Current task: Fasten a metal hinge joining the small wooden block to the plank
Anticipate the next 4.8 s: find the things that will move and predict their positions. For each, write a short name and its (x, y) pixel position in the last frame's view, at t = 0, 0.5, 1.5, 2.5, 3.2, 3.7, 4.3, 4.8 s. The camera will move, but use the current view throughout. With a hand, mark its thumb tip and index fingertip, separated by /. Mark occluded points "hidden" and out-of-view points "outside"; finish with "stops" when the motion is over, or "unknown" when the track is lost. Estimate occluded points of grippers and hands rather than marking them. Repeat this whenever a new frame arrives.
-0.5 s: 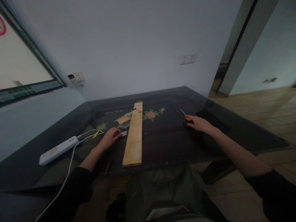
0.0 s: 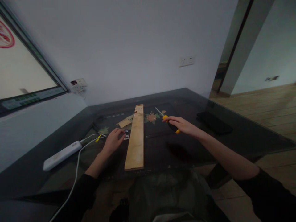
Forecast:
yellow and black screwdriver: (169, 121) (136, 124) (119, 123) (120, 126) stops
long wooden plank: (137, 136) (137, 136) (137, 136) (137, 136) (137, 136) (137, 136) (136, 131) (134, 131)
left hand: (126, 135)/(125, 134) (139, 126)/(142, 127) (122, 125)/(121, 125) (122, 126)/(119, 123) unknown
right hand: (169, 121)/(162, 122) (137, 136)/(133, 119) (152, 130)/(151, 131) (153, 131)/(151, 132) (153, 132)/(152, 132) (153, 131)/(152, 132) (153, 133)/(152, 133) (156, 122)/(153, 124)

